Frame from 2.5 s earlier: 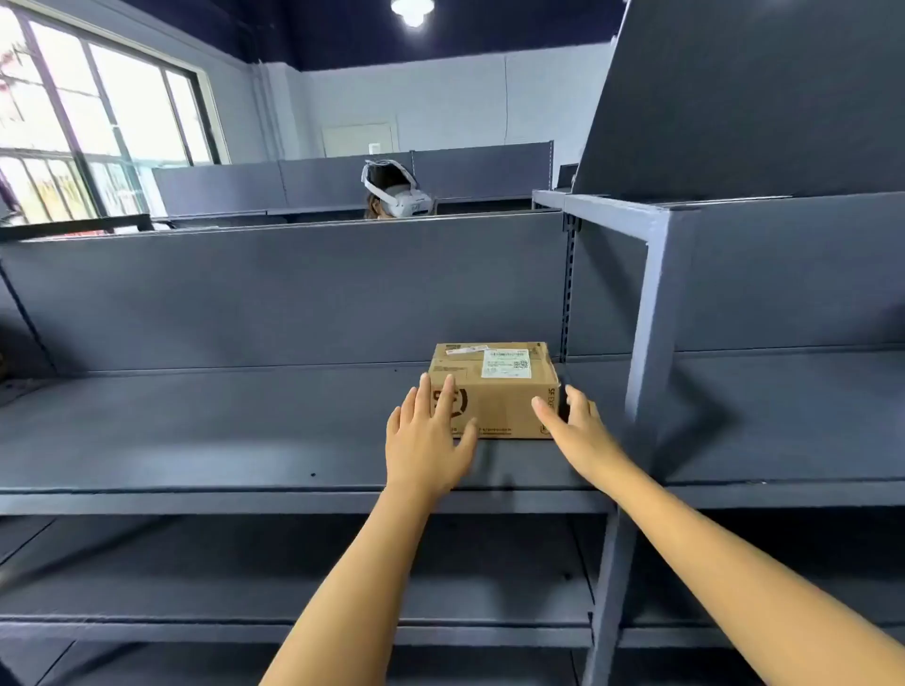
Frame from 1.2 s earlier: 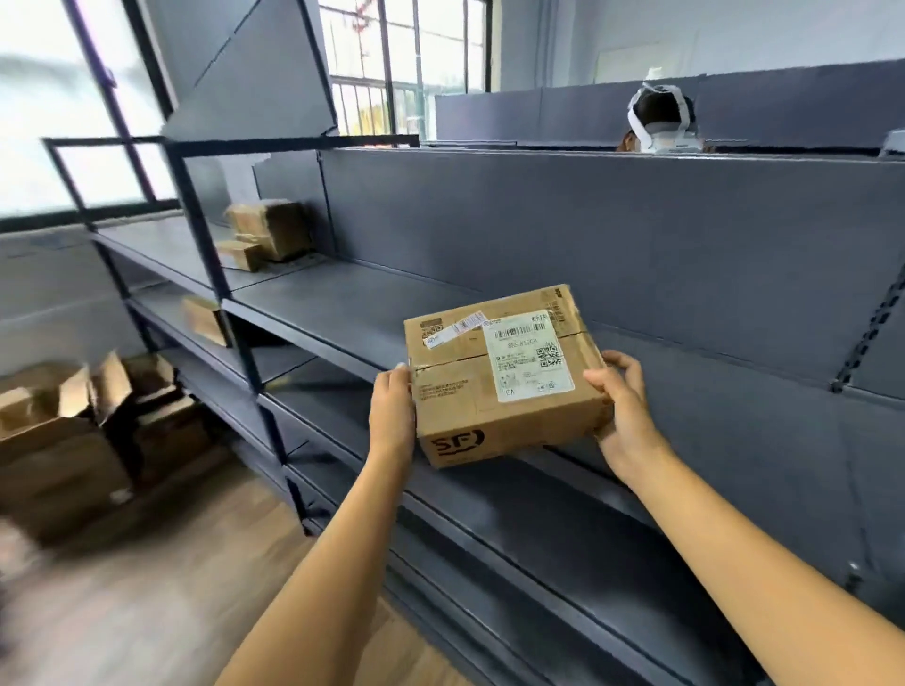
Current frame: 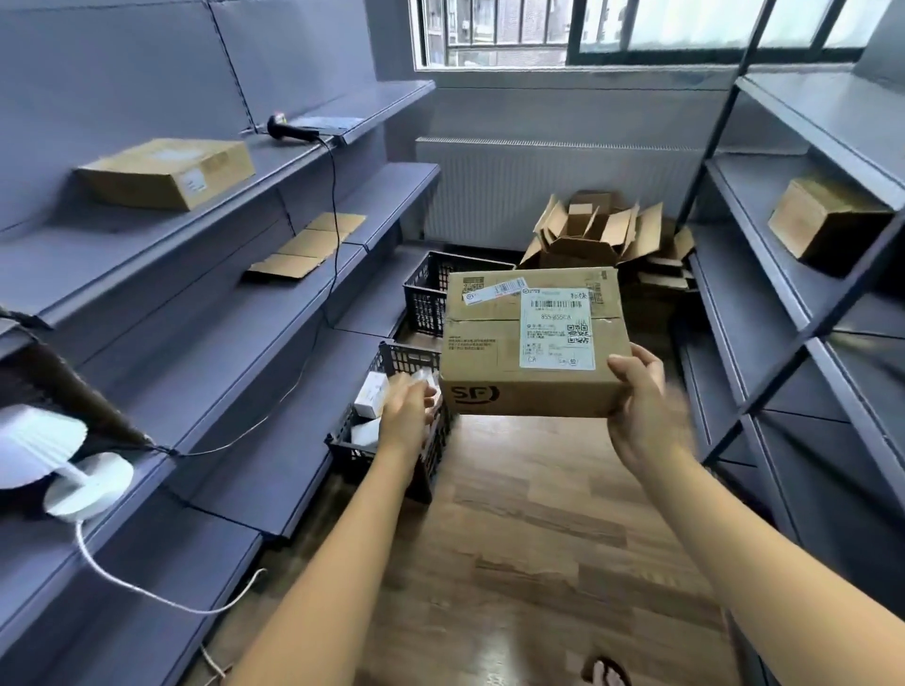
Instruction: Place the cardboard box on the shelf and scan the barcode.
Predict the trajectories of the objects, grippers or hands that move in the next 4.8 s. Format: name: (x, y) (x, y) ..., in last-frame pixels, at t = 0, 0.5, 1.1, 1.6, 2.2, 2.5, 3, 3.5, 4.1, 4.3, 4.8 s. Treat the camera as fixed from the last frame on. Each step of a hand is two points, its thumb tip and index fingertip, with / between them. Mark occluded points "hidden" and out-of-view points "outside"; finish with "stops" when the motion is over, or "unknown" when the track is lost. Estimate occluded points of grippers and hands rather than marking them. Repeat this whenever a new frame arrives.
SF cardboard box: (534, 341) (464, 258) (378, 201) (301, 152) (231, 117) (189, 100) (165, 116) (168, 117) (168, 114) (168, 115) (167, 107)
black and orange barcode scanner: (290, 130) (290, 130) (290, 130) (290, 130) (290, 130) (290, 130) (290, 130) (283, 124) (291, 142) (296, 146) (250, 94)
left hand: (425, 382)/(438, 388) (390, 301)/(407, 299) (327, 243)/(339, 247) (258, 194)/(270, 195) (192, 147)/(206, 152) (146, 112)/(156, 128) (123, 89)/(128, 129) (120, 110)/(144, 117) (119, 114)/(139, 114) (120, 117)/(139, 120) (139, 109)/(133, 129)
right hand: (610, 359)/(617, 343) (520, 253)/(518, 248) (422, 195)/(421, 188) (343, 148)/(341, 139) (270, 106)/(263, 105) (223, 86)/(223, 89) (194, 93)/(195, 107) (261, 113)/(270, 114) (285, 140)/(291, 127) (297, 144)/(301, 133) (233, 82)/(228, 78)

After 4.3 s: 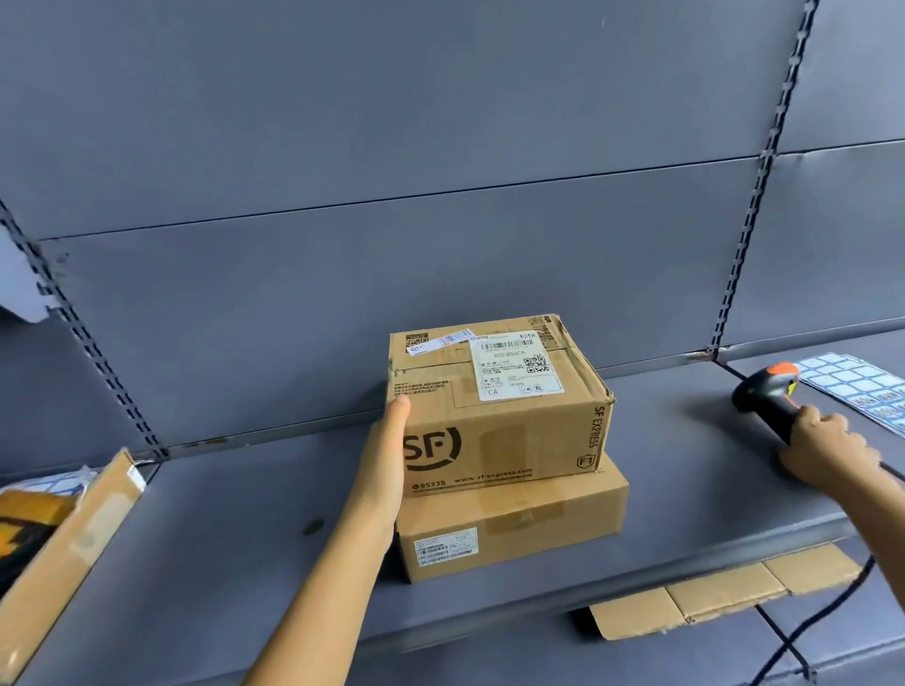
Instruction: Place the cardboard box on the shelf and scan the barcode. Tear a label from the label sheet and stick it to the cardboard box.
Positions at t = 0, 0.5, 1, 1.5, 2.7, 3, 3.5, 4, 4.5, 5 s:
black and orange barcode scanner: (782, 407) (735, 359) (703, 580) (679, 580) (696, 576) (690, 555) (692, 559) (696, 492) (673, 421) (640, 416)
left hand: (402, 396)/(435, 403) (414, 417)/(423, 408) (456, 507)/(408, 410) (439, 497)/(408, 409) (437, 488)/(408, 409) (437, 489)/(409, 411) (436, 488)/(408, 410) (435, 484)/(407, 407) (431, 478)/(411, 406) (429, 483)/(414, 402)
right hand: (785, 448)/(813, 424) (689, 380)/(686, 362) outside/(637, 612) (623, 663)/(633, 634) outside/(654, 635) (645, 670)/(661, 593) (637, 645)/(661, 575) (662, 538)/(676, 510) (667, 460)/(689, 430) (615, 454)/(648, 415)

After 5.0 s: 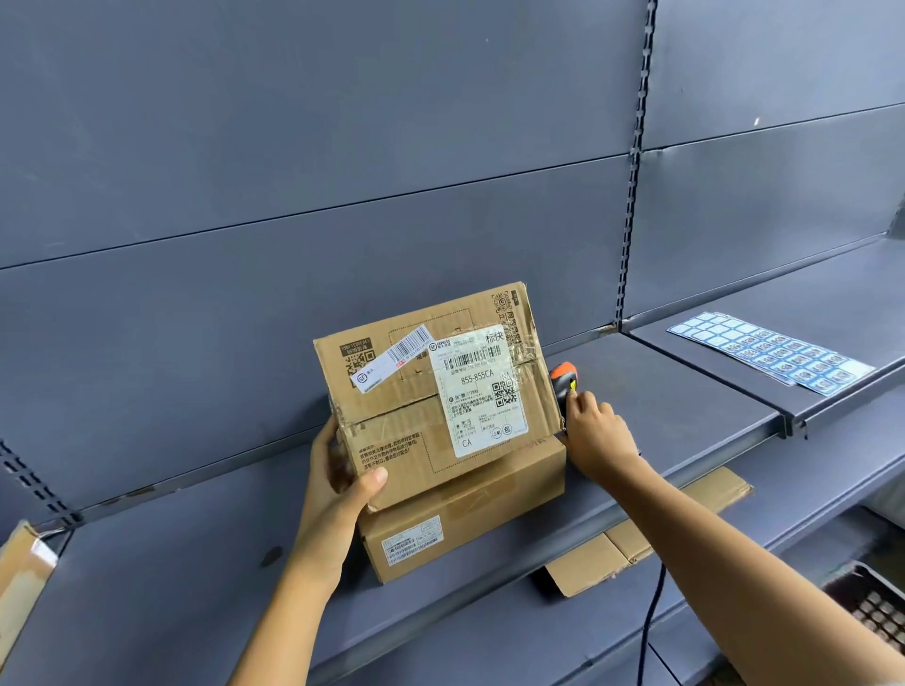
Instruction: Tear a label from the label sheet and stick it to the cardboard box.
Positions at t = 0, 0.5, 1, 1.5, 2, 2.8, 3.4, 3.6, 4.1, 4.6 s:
SF cardboard box: (437, 393) (524, 336) (713, 342) (764, 357) (718, 356) (667, 380) (729, 353) stops
black and orange barcode scanner: (567, 389) (587, 419) stops
sheet of blue-bordered labels: (785, 356) (785, 356) (785, 356) (785, 356) (785, 356) (785, 356) (769, 356) (769, 354) (788, 337) (792, 325)
left hand: (390, 481)/(360, 409) (463, 407)/(459, 375) (720, 414)/(640, 388) (795, 439)/(703, 396) (735, 399)/(689, 372) (648, 372)/(629, 364) (850, 382)/(829, 368) (837, 380)/(819, 367) (837, 346)/(829, 343) (848, 336)/(841, 326)
right hand: (551, 426)/(573, 387) (646, 395)/(640, 383) (876, 330)/(790, 327) (897, 361)/(838, 349) (814, 347)/(767, 341) (759, 326)/(737, 343) (826, 379)/(854, 362) (835, 381)/(868, 364) (855, 340)/(851, 327) (857, 339)/(837, 314)

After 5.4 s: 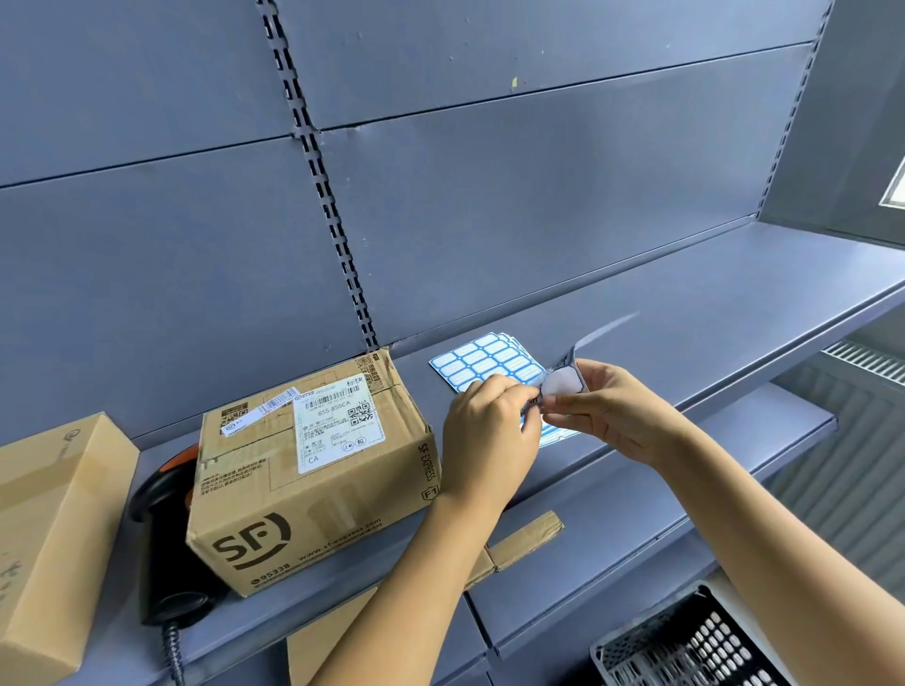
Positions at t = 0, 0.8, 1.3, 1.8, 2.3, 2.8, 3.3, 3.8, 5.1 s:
sheet of blue-bordered labels: (573, 361) (583, 347) (596, 348) (597, 349) (612, 364) (617, 364) (601, 348) (587, 343) (583, 337)
left hand: (528, 408)/(533, 402) (519, 395)/(521, 402) (512, 408)/(514, 411) (516, 396)/(515, 405) (514, 395)/(517, 401) (516, 393)/(519, 396) (524, 383)/(526, 387) (522, 379)/(522, 382) (516, 368)/(519, 378)
right hand: (543, 405)/(537, 386) (534, 401)/(559, 368) (531, 399)/(558, 367) (536, 395)/(550, 359) (532, 398)/(544, 360) (533, 393)/(549, 356) (536, 383)/(559, 347) (532, 385)/(555, 350) (528, 379)/(532, 356)

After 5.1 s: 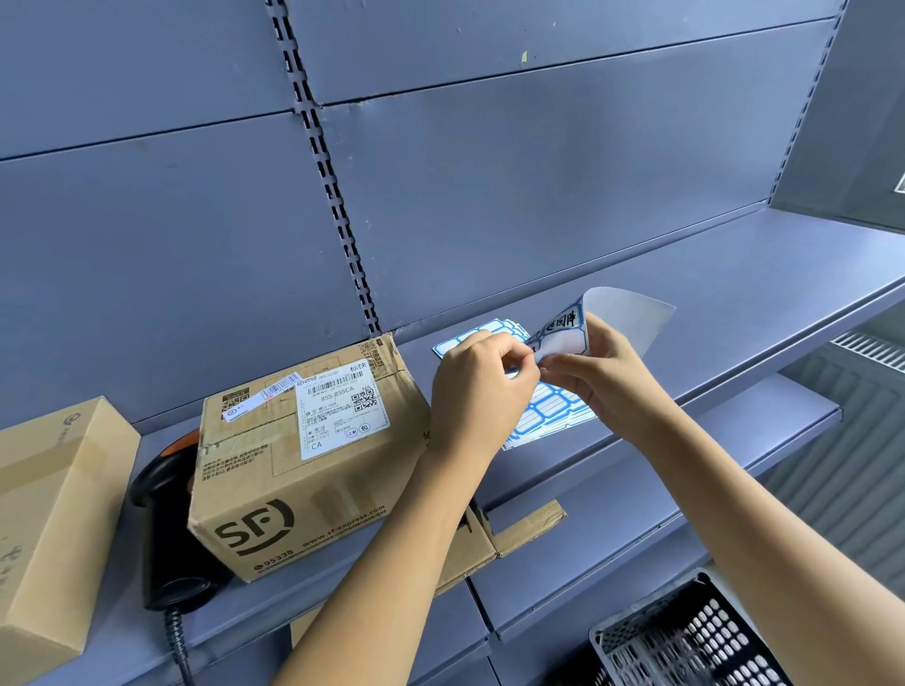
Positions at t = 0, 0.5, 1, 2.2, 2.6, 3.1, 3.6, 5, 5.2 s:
sheet of blue-bordered labels: (594, 322) (582, 323) (570, 327) (555, 336) stops
small blue-bordered label with handwriting: hidden hidden hidden (530, 350) (500, 343) (367, 376) (262, 438) (267, 457) (267, 459)
left hand: (524, 354)/(527, 364) (516, 345)/(523, 354) (505, 343)/(513, 346) (509, 345)/(506, 358) (489, 349)/(489, 368) (303, 373)/(312, 383) (225, 431)/(228, 440) (235, 452)/(228, 461) (198, 443)/(190, 442)
right hand: (536, 366)/(539, 342) (546, 348)/(536, 328) (549, 344)/(543, 326) (530, 327)/(533, 355) (517, 347)/(533, 364) (387, 368)/(397, 385) (273, 420)/(276, 422) (286, 439)/(304, 432) (303, 379)/(323, 377)

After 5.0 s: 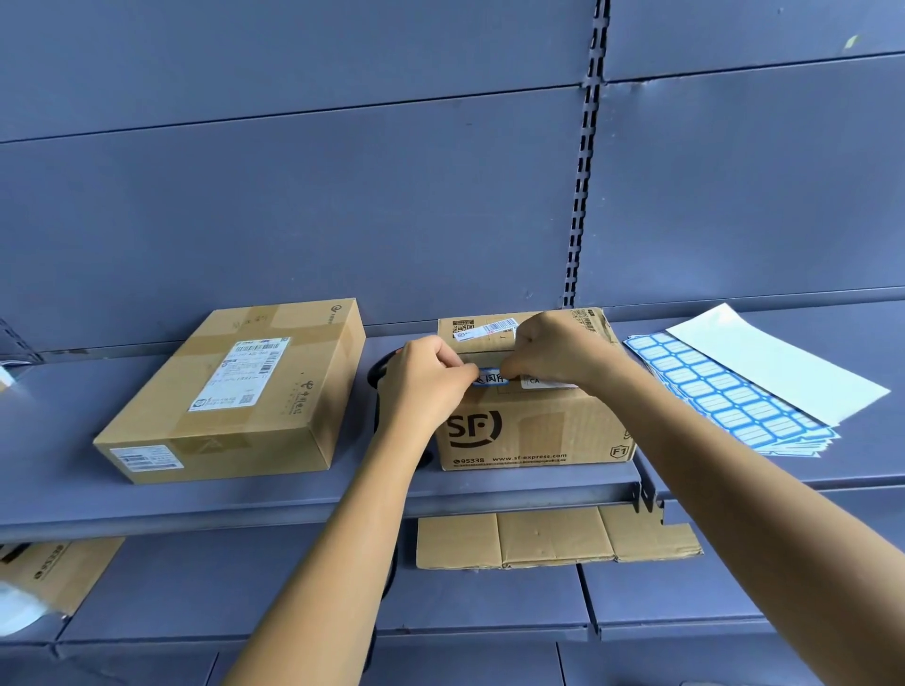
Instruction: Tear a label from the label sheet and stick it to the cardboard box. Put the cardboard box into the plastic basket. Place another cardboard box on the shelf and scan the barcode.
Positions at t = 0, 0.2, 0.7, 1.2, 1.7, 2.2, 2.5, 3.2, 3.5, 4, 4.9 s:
SF cardboard box: (533, 392) (533, 392) (549, 365) outside outside outside outside outside outside outside hidden
small blue-bordered label with handwriting: (489, 376) (488, 378) (493, 379) outside outside outside outside outside outside outside hidden
left hand: (468, 364)/(462, 369) (445, 348)/(438, 345) (452, 351)/(456, 342) (728, 614)/(742, 593) outside outside outside outside outside outside outside
right hand: (506, 368)/(523, 366) (534, 322)/(549, 326) (630, 357)/(637, 330) outside unknown

